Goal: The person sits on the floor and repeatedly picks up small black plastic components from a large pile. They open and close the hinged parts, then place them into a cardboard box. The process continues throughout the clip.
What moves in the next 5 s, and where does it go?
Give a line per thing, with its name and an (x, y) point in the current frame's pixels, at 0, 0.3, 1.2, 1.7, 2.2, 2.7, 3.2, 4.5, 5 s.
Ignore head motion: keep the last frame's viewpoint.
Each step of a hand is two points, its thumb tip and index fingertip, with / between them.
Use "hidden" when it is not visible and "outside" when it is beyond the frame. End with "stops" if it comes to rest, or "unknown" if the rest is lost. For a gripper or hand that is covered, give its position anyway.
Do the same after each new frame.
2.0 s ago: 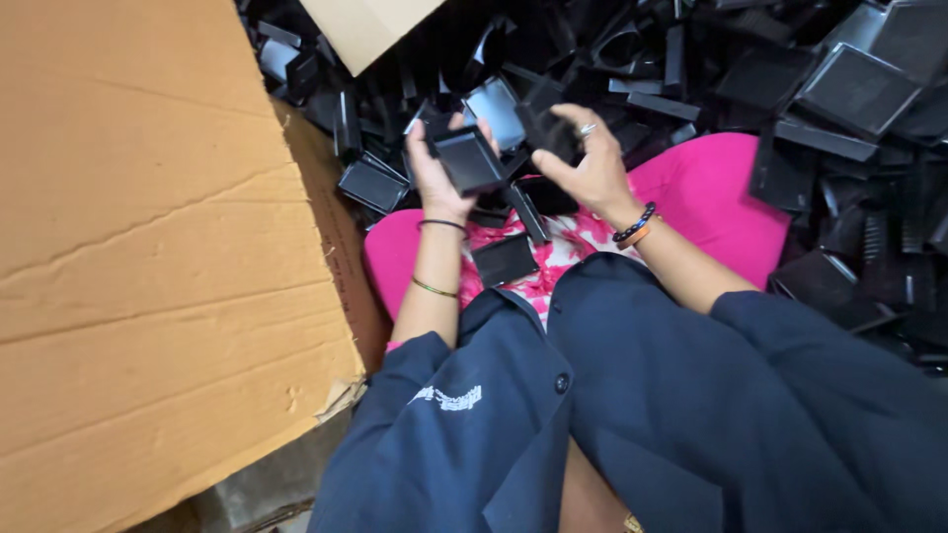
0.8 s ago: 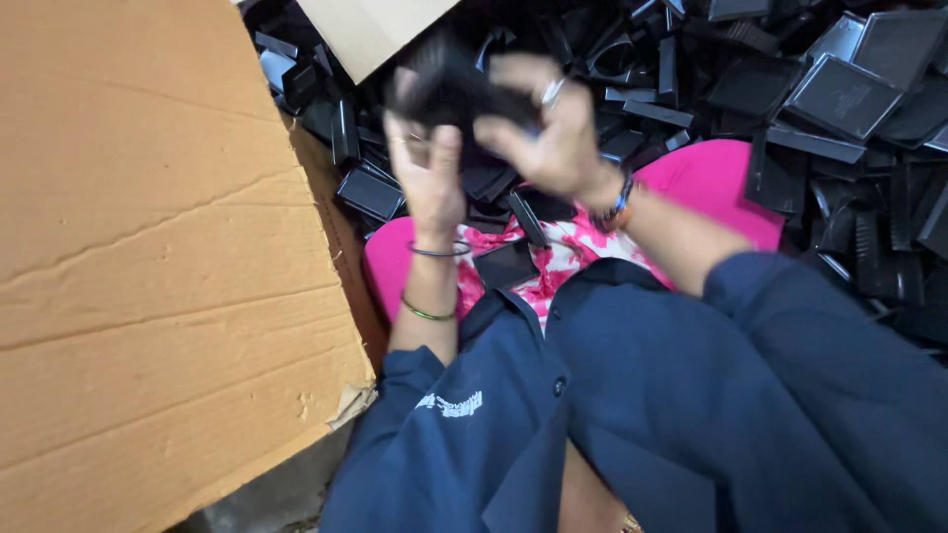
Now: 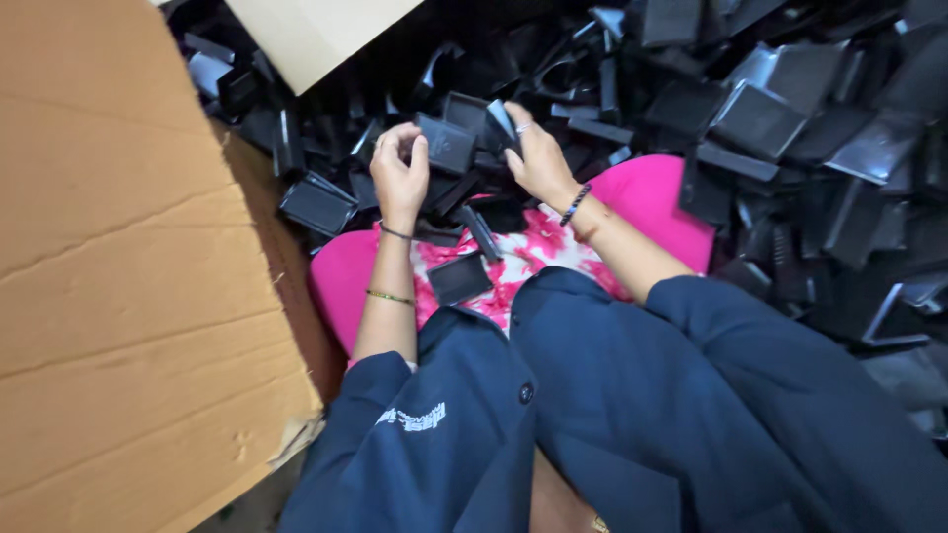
black plastic case lid: (501, 127) (551, 172) (491, 112) (452, 123) (469, 141) (476, 164) hidden hidden hidden
black plastic case tray: hidden hidden (463, 125) (438, 129) (461, 131) (466, 160) hidden hidden hidden
black plastic case tray: hidden hidden hidden hidden hidden hidden hidden (456, 134) (415, 178)
left hand: (420, 134)/(414, 127) (677, 3)/outside (416, 85)/(454, 63) (447, 109)/(435, 78) (480, 137)/(462, 98) (481, 156)/(459, 140) (422, 95)/(387, 74) (480, 124)/(447, 100) (388, 145)/(407, 129)
right hand: (507, 152)/(507, 106) (538, 182)/(556, 149) (490, 146)/(498, 99) (465, 170)/(471, 113) (485, 177)/(488, 132) (494, 187)/(490, 151) outside (461, 166)/(462, 139) (464, 153)/(450, 127)

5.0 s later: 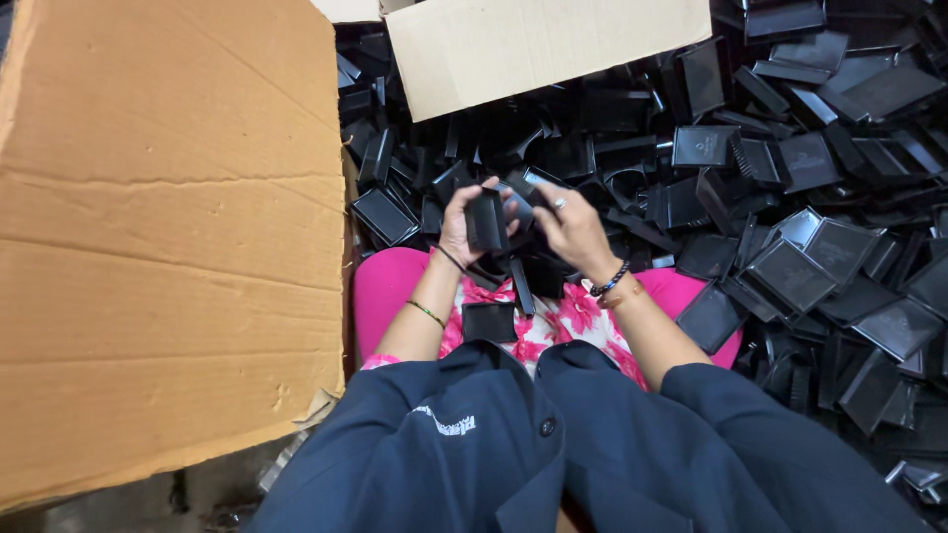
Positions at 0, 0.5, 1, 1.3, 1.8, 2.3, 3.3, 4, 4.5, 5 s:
black plastic case tray: (486, 221) (500, 222) (480, 226) (472, 241) (474, 240) (472, 239) (502, 242) (509, 228) (494, 230) hidden
black plastic lid with logo: (527, 192) (521, 212) (525, 216) (500, 197) stops
black plastic case lid: hidden hidden hidden hidden hidden hidden (527, 229) (522, 230) (498, 234) hidden
left hand: (474, 186)/(494, 179) (509, 199)/(516, 204) (448, 172)/(473, 184) (463, 193)/(472, 198) (471, 194)/(480, 201) (467, 193)/(476, 199) (468, 196)/(506, 199) (485, 196)/(515, 187) (499, 213)/(494, 177) (442, 208)/(442, 202)
right hand: (540, 213)/(536, 189) (516, 229)/(538, 191) (522, 239)/(539, 203) (530, 250)/(534, 208) (551, 185)/(558, 175) (577, 156)/(591, 150) (515, 247)/(528, 215) (511, 250)/(524, 218) (512, 232)/(514, 209) unknown

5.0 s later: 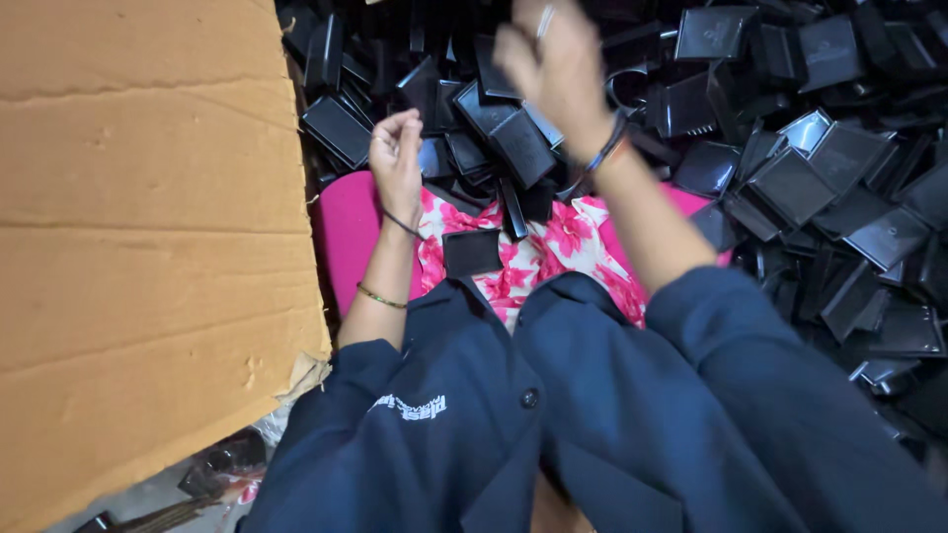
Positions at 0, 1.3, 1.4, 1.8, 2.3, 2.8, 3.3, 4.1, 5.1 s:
black plastic case lid: (523, 147) (523, 147) (528, 142) (521, 151) (518, 162) (502, 164) hidden hidden hidden
black plastic case lid: hidden hidden hidden hidden hidden hidden hidden (551, 141) (523, 151)
left hand: (415, 119)/(414, 110) (505, 141)/(517, 138) (518, 134)/(525, 132) (460, 106)/(509, 102) (469, 105)/(515, 104) (511, 143)/(505, 95) (442, 131)/(438, 123) (524, 147)/(531, 108) (483, 118)/(520, 127)

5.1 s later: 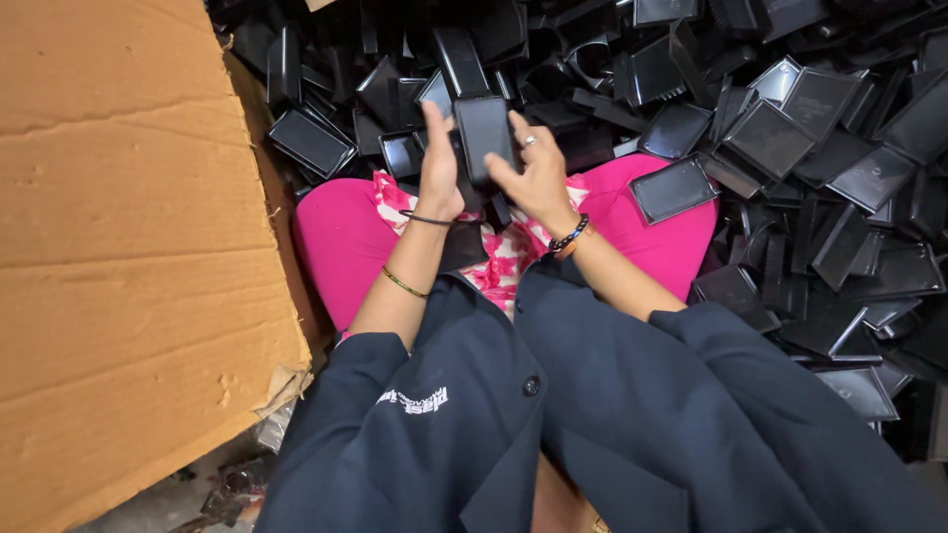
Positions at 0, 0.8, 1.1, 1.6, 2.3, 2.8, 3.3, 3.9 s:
black plastic case tray: (465, 148) (472, 161) (462, 174) (442, 154) hidden hidden hidden hidden
black plastic case lid: (486, 139) (484, 161) (474, 172) (448, 149) hidden hidden hidden hidden
black plastic case tray: hidden hidden hidden hidden hidden (428, 61) (474, 137) (463, 144)
black plastic case lid: hidden hidden hidden hidden hidden (537, 134) (519, 137) (488, 143)
left hand: (440, 111)/(480, 116) (429, 116)/(469, 117) (411, 117)/(462, 126) (396, 124)/(412, 115) outside (425, 74)/(409, 61) (464, 184)/(493, 121) (413, 104)/(446, 96)
right hand: (486, 165)/(512, 112) (474, 182)/(481, 146) (465, 214)/(473, 151) (464, 181)/(474, 132) (496, 10)/outside (545, 168)/(534, 139) (530, 168)/(519, 129) (480, 176)/(484, 125)

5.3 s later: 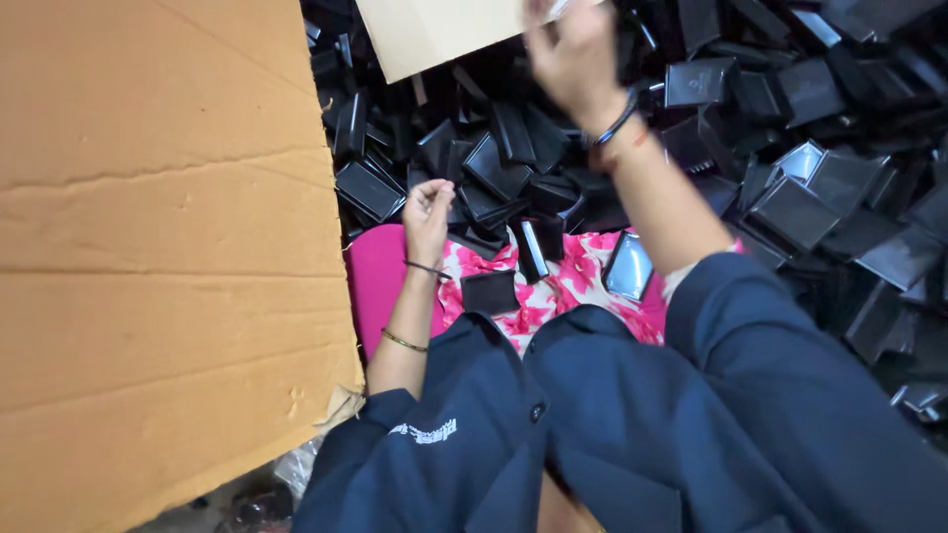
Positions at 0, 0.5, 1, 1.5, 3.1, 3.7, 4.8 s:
black plastic case tray: hidden hidden (490, 68) (472, 209) hidden hidden hidden
black plastic case lid: hidden hidden (593, 103) (562, 182) hidden hidden hidden
black plastic case tray: hidden hidden hidden hidden hidden (495, 164) (511, 198)
black plastic case lid: hidden hidden hidden hidden hidden (589, 128) (536, 191)
left hand: (449, 181)/(447, 177) (527, 55)/(516, 41) (496, 74)/(481, 66) (406, 154)/(464, 145) (409, 166)/(429, 167) (508, 190)/(502, 128) (512, 162)/(522, 168)
right hand: (522, 16)/outside (544, 47)/(531, 15) (586, 112)/(595, 74) (549, 211)/(566, 169) (490, 35)/(498, 7) (559, 116)/(574, 81) (527, 226)/(555, 171)

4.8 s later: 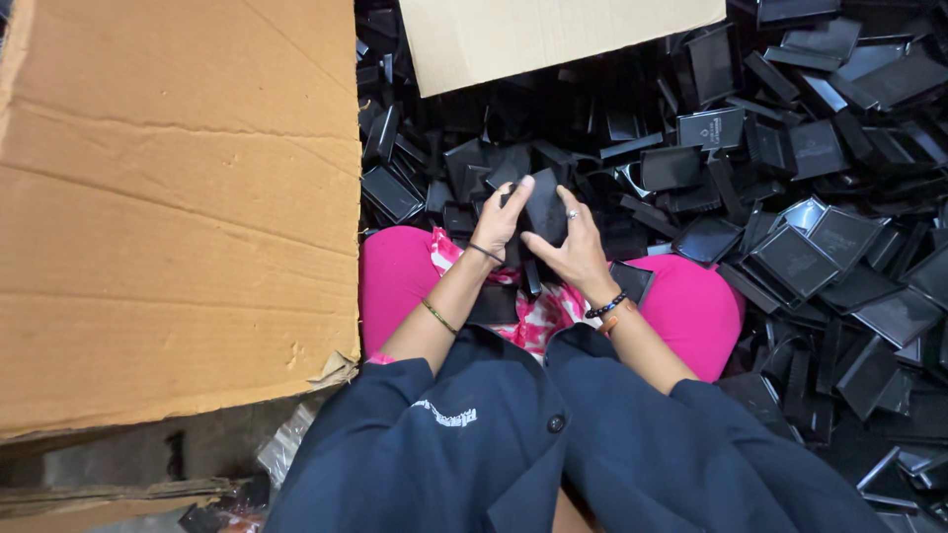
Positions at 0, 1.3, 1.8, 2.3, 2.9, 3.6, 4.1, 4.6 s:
black plastic case tray: (521, 212) (508, 224) (509, 233) hidden hidden hidden hidden hidden
black plastic case lid: (545, 207) (518, 224) (517, 225) hidden hidden hidden hidden hidden
black plastic case tray: hidden hidden hidden hidden (514, 178) (518, 186) (515, 202) (516, 221)
black plastic case lid: hidden hidden hidden hidden hidden (537, 195) (525, 201) (524, 223)
left hand: (525, 178)/(535, 186) (477, 173)/(513, 178) (470, 186)/(483, 195) (444, 165)/(463, 170) (485, 135)/(493, 128) (544, 168)/(537, 182) (492, 160)/(522, 168) (483, 166)/(522, 187)
right hand: (533, 237)/(564, 189) (507, 257)/(522, 211) (523, 251)/(532, 224) (526, 77)/(536, 60) (555, 126)/(561, 124) (548, 196)/(554, 180) (525, 220)/(532, 188) (515, 249)/(528, 208)

